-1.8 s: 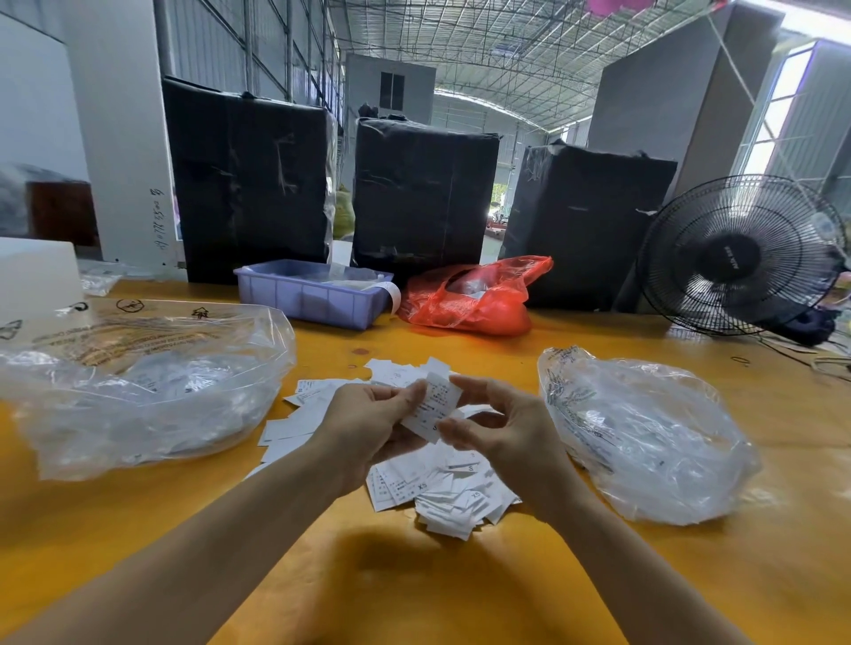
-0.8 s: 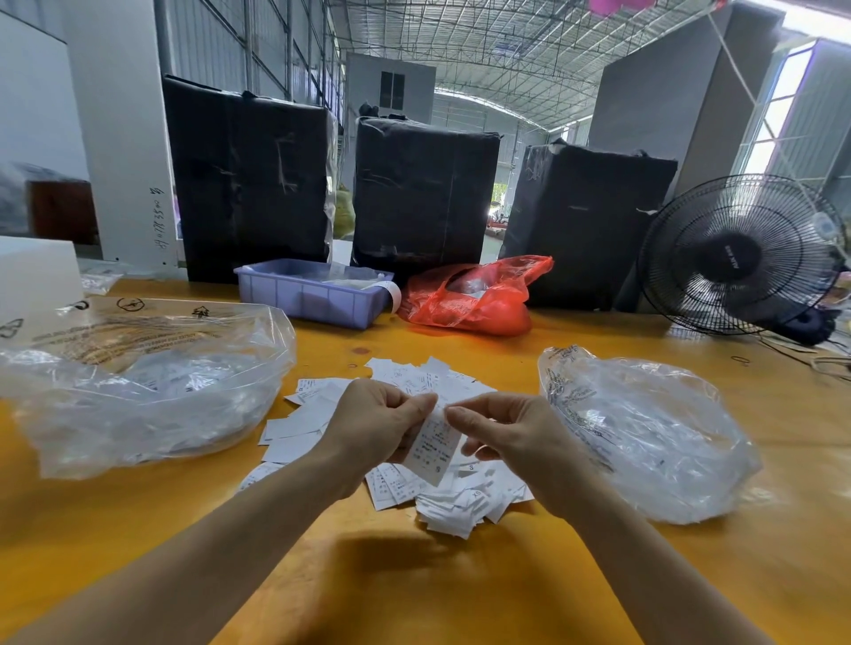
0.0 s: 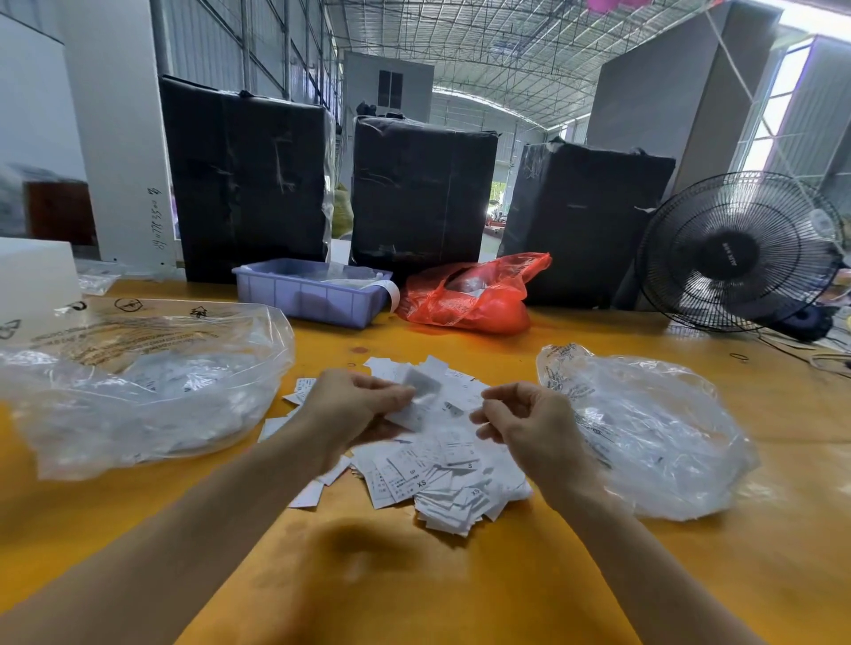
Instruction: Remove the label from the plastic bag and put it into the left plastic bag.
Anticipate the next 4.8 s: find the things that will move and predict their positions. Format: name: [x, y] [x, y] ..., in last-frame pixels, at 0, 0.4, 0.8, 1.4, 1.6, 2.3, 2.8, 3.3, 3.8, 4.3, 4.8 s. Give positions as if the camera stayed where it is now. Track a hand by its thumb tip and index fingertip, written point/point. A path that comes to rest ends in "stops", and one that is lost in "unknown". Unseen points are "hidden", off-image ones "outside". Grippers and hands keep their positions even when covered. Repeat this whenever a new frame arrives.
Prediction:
white printed label in clear sleeve: [414, 398] [219, 320] hidden hidden hidden hidden hidden hidden hidden hidden hidden
small clear plastic sleeve: hidden hidden hidden hidden hidden [520, 388] [447, 432] [406, 415] [420, 432] [426, 453] [429, 455]
left hand: [412, 396]/[408, 399] [209, 305]/[207, 316] [118, 391]/[119, 385] [252, 325]/[245, 300] [327, 357]/[327, 324] [466, 375]/[441, 375] [446, 420]/[442, 419] [395, 393]/[395, 395] [413, 413]/[408, 412] [431, 433]/[425, 426] [433, 427]/[434, 426]
right hand: [486, 400]/[482, 397] [424, 458]/[446, 405] [451, 430]/[468, 398] [641, 436]/[645, 429] [632, 413]/[635, 397] [528, 356]/[531, 359] [446, 403]/[452, 404] [426, 438]/[457, 406] [470, 429]/[472, 424] [451, 399]/[459, 394] [451, 400]/[464, 403]

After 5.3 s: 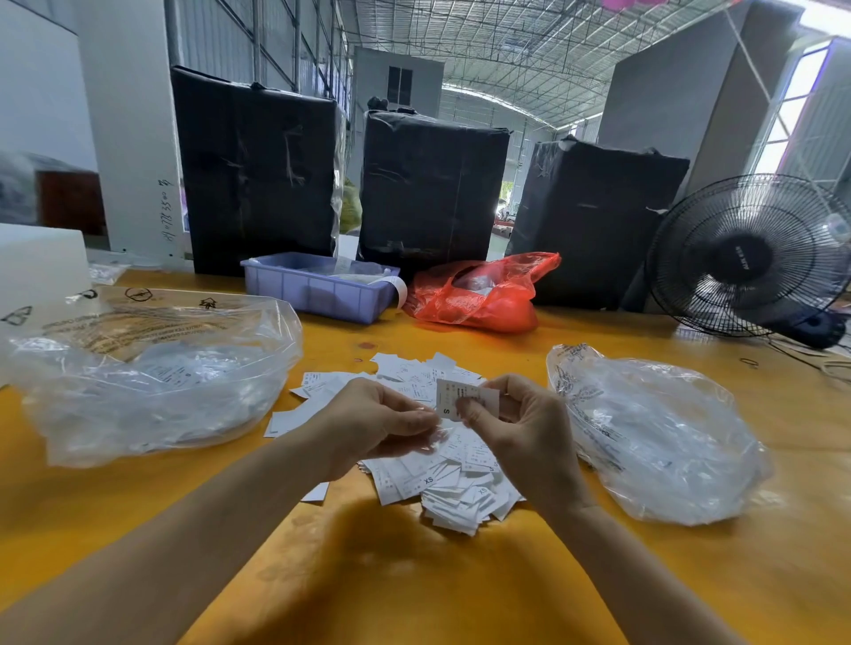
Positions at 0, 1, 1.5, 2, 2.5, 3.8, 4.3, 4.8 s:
white printed label: [465, 400] [467, 404] [464, 406] [449, 440] [430, 443] [410, 377] hidden hidden
small clear plastic sleeve: [432, 451] [435, 451] [434, 450] [432, 451] [427, 448] [412, 380] hidden hidden
left hand: [434, 423]/[439, 424] [436, 415]/[441, 422] [437, 418]/[442, 426] [437, 423]/[439, 427] [454, 407]/[454, 424] [403, 380]/[396, 387] unknown
right hand: [458, 402]/[469, 402] [458, 403]/[470, 407] [455, 405]/[466, 408] [443, 452]/[451, 436] [446, 419]/[426, 416] [562, 374]/[554, 368] unknown

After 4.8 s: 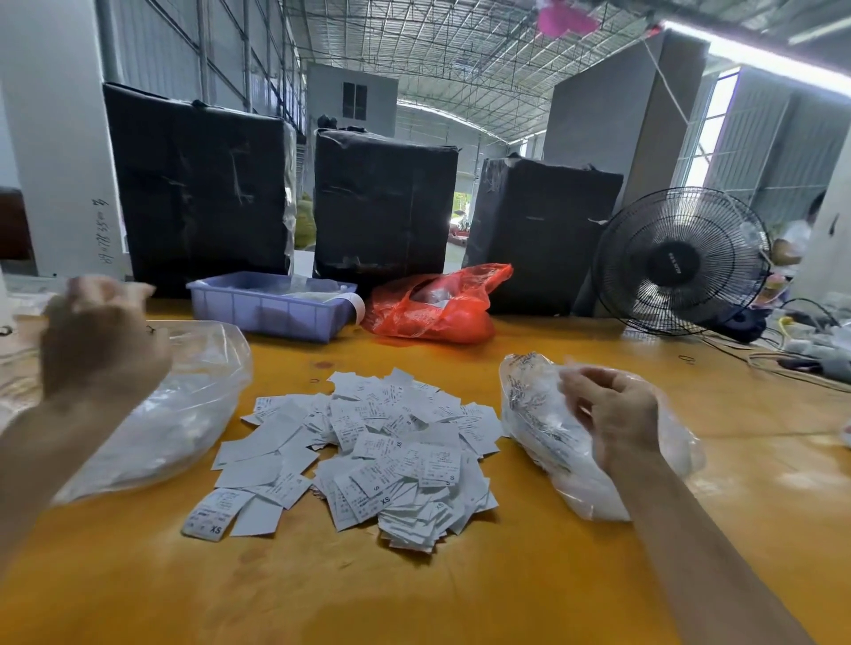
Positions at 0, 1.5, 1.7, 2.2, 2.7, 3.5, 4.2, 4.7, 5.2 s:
white printed label: hidden hidden hidden hidden hidden [434, 425] [425, 415] [430, 408] [414, 436]
small clear plastic sleeve: hidden [410, 434] [406, 435] [397, 456] [369, 444] [390, 462] [389, 458] stops

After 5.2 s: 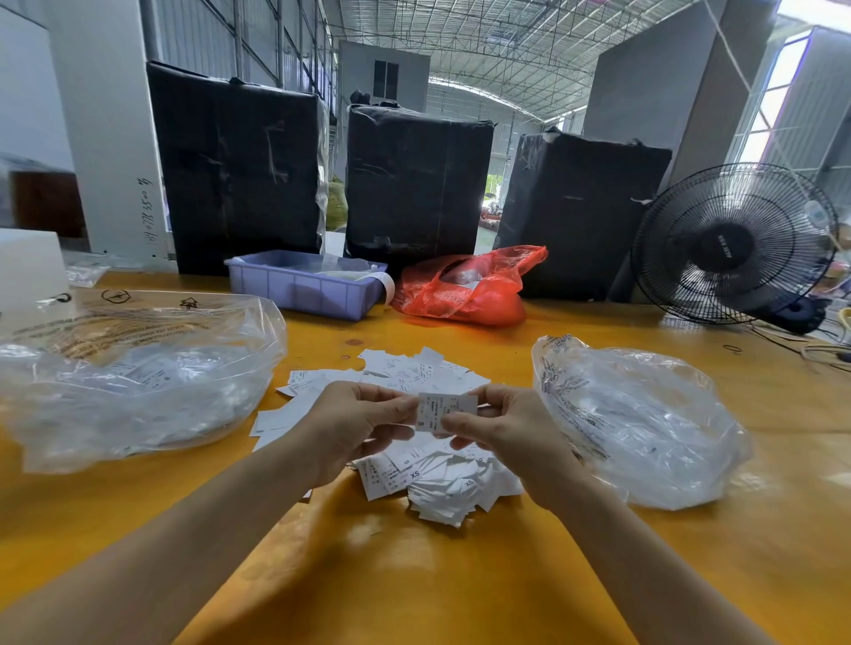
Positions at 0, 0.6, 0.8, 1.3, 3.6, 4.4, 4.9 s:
white printed label: [445, 412] [421, 424] [426, 404] [434, 410] hidden hidden hidden
small clear plastic sleeve: [423, 430] [421, 426] [423, 407] [433, 412] hidden hidden hidden
small clear plastic sleeve: hidden hidden hidden hidden [483, 435] [438, 427] [407, 414]
left hand: [419, 404]/[419, 408] [426, 394]/[423, 398] [426, 374]/[418, 378] [428, 382]/[425, 392] [379, 311]/[368, 330] [430, 435]/[425, 437] [398, 388]/[397, 404]
right hand: [440, 421]/[446, 412] [432, 405]/[431, 374] [415, 417]/[446, 345] [449, 393]/[446, 380] [480, 371]/[482, 377] [443, 403]/[451, 389] unknown

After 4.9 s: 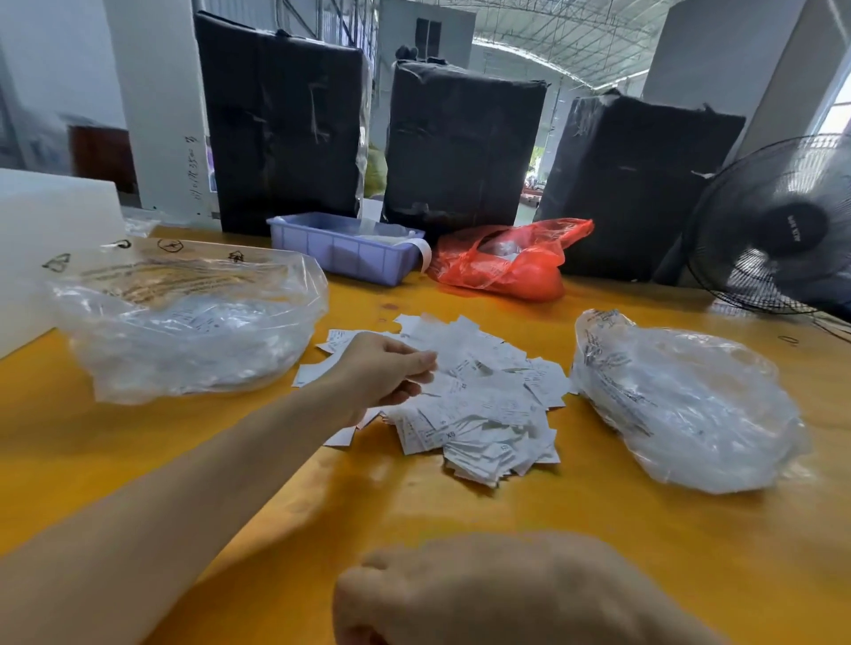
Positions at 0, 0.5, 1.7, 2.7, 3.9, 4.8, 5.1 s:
white printed label: hidden hidden hidden [533, 368] [472, 421] [505, 356] [500, 361]
small clear plastic sleeve: [445, 376] [458, 360] [443, 394] [475, 409] [465, 358] [475, 416] [479, 416]
left hand: [438, 351]/[436, 366] [439, 357]/[433, 369] [440, 394]/[424, 364] [474, 411]/[467, 382] [458, 328]/[454, 339] [496, 406]/[485, 404] [502, 409]/[483, 408]

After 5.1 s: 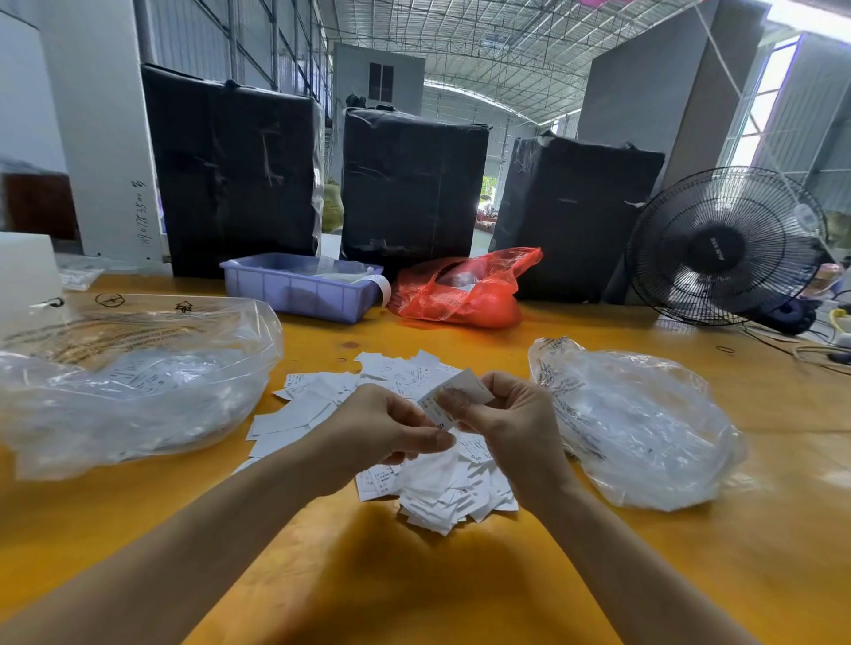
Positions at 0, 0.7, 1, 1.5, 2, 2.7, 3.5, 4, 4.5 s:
white printed label: [455, 399] [448, 418] [458, 408] [472, 391] [460, 402] [453, 428] [451, 423] [441, 424] [410, 430]
small clear plastic sleeve: [436, 457] [423, 439] [433, 440] [433, 451] [433, 449] [434, 436] [437, 439] [435, 439] [408, 434]
left hand: [458, 448]/[441, 448] [424, 396]/[427, 417] [434, 406]/[440, 430] [443, 441]/[440, 418] [443, 446]/[438, 421] [429, 432]/[426, 404] [443, 434]/[438, 403] [440, 424]/[434, 419] [429, 398]/[424, 393]
right hand: [439, 395]/[453, 405] [431, 424]/[440, 422] [434, 414]/[450, 415] [454, 385]/[465, 381] [440, 398]/[453, 396] [433, 436]/[451, 429] [441, 423]/[447, 425] [446, 410]/[434, 413] [394, 444]/[399, 382]

